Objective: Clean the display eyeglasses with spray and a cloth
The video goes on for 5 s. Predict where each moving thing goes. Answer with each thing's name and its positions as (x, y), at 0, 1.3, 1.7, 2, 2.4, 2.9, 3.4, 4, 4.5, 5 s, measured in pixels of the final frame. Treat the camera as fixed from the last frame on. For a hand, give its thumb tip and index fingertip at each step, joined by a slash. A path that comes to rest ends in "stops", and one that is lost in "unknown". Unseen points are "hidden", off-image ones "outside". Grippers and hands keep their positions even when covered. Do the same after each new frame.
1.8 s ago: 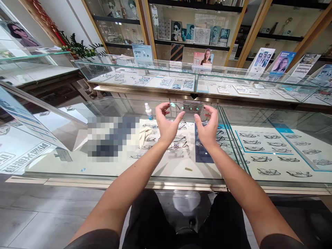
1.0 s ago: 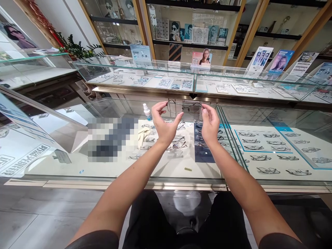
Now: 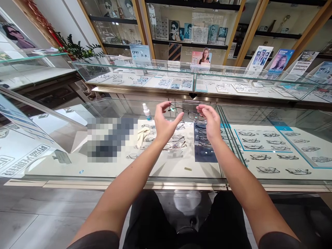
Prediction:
dark-framed eyeglasses: (184, 111) (187, 117) (191, 115) (188, 113) (179, 114) (175, 131) (174, 134) stops
clear-framed eyeglasses with tag: (179, 125) (179, 125) (179, 125) (179, 125) (179, 125) (179, 125) (176, 127) (177, 126) (177, 126) (184, 113)
left hand: (182, 114)/(170, 103) (186, 119)/(179, 103) (189, 118)/(188, 120) (191, 119)/(188, 120) (175, 118)/(174, 119) (171, 129)/(172, 131) (171, 131)/(170, 132) (170, 128)/(171, 126) (171, 127)/(172, 128) (179, 115)/(179, 116)
right hand: (202, 109)/(198, 108) (189, 117)/(188, 120) (191, 115)/(191, 117) (189, 118)/(186, 118) (194, 116)/(192, 113) (195, 115)/(198, 114) (195, 128)/(197, 120) (195, 135)/(194, 127) (193, 129)/(195, 125) (188, 121)/(190, 120)

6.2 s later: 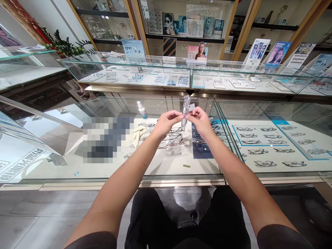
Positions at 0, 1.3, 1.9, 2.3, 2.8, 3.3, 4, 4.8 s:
clear-framed eyeglasses with tag: (186, 111) (180, 107) (182, 110) (181, 105) (192, 111) (183, 111) (178, 110) (189, 108)
left hand: (185, 118)/(183, 117) (175, 112)/(172, 113) (176, 114)/(173, 116) (178, 112)/(175, 113) (187, 119)/(185, 120) (174, 107)/(170, 109) (174, 107)/(171, 109) (184, 117)/(181, 118)
right hand: (185, 116)/(194, 116) (195, 111)/(206, 110) (202, 110)/(211, 107) (190, 113)/(198, 111) (187, 110)/(192, 111) (193, 111)/(197, 114) (190, 118)/(192, 115) (179, 123)/(181, 118)

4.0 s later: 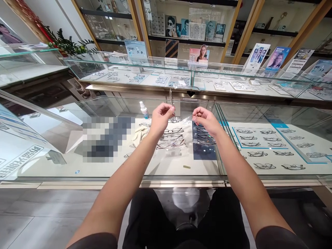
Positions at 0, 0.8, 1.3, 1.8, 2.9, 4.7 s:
clear-framed eyeglasses with tag: (182, 111) (192, 109) (194, 108) (193, 107) (186, 108) (196, 108)
small white spray bottle: (144, 110) (144, 110) (144, 110) (144, 110) (173, 114) (138, 104)
left hand: (177, 108)/(173, 110) (187, 118)/(184, 119) (163, 106)/(159, 102) (153, 113)/(146, 110) (174, 108)/(178, 115) (144, 107)/(141, 101)
right hand: (192, 119)/(194, 116) (181, 124)/(183, 119) (186, 119)/(185, 118) (187, 116)/(185, 117) (184, 118)/(183, 124) (194, 110)/(190, 113)

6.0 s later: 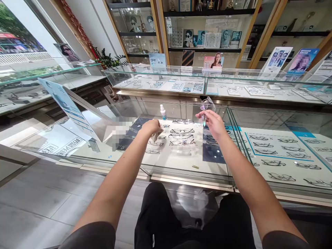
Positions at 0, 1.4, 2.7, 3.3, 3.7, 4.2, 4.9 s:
clear-framed eyeglasses with tag: (204, 111) (204, 110) (208, 111) (201, 113) (199, 113) stops
cream cleaning cloth: (155, 135) (149, 134) (194, 113) (194, 113) (194, 112) (192, 116) (199, 112)
left hand: (163, 131)/(159, 128) (154, 125)/(147, 128) (194, 104)/(188, 108) (193, 108)/(188, 111) (191, 106)/(190, 112) (196, 110)/(192, 111) (198, 112)/(197, 114)
right hand: (204, 111)/(201, 114) (204, 111)/(201, 114) (205, 110)/(201, 114) (198, 115)/(196, 120) (198, 116)/(196, 121) (196, 118)/(194, 124) (197, 118)/(195, 124)

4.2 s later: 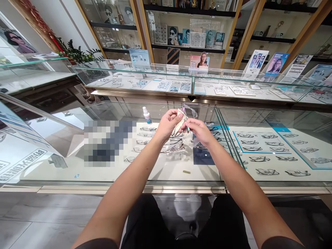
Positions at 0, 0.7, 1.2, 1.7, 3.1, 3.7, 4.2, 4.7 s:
clear-framed eyeglasses with tag: (187, 118) (187, 119) (187, 120) (185, 120) (182, 120) (183, 122) (189, 115) (193, 109)
cream cleaning cloth: (180, 121) (187, 116) (186, 117) (185, 119) (183, 120) (183, 118) (179, 117) (188, 128)
left hand: (184, 114)/(180, 114) (186, 117)/(186, 118) (185, 117)/(185, 118) (186, 117)/(184, 119) (180, 112)/(179, 117) (185, 114)/(181, 114) (173, 106)/(179, 110) (190, 117)/(196, 119)
right hand: (184, 123)/(183, 129) (186, 123)/(184, 130) (186, 122)/(185, 129) (182, 125)/(182, 132) (180, 127)/(177, 133) (181, 124)/(180, 129) (191, 116)/(187, 121) (193, 114)/(189, 117)

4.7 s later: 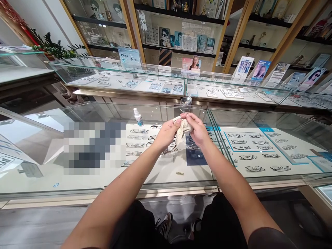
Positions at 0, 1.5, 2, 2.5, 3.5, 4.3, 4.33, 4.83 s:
clear-framed eyeglasses with tag: (185, 111) (178, 109) (184, 110) (185, 111) (193, 111) (205, 105) (206, 104) (209, 103)
cream cleaning cloth: (181, 130) (178, 129) (176, 131) (182, 130) (110, 105) (187, 127) (185, 127) (124, 114)
left hand: (183, 119)/(188, 121) (174, 114)/(176, 120) (179, 115)/(176, 126) (184, 124)/(184, 125) (96, 97)/(115, 109) (185, 121)/(188, 123) (183, 120)/(185, 121) (113, 109)/(112, 106)
right hand: (186, 115)/(182, 119) (185, 121)/(187, 116) (185, 120)/(186, 118) (185, 116)/(183, 116) (193, 113)/(192, 115) (197, 112)/(196, 117) (198, 111)/(198, 116) (200, 111)/(199, 115)

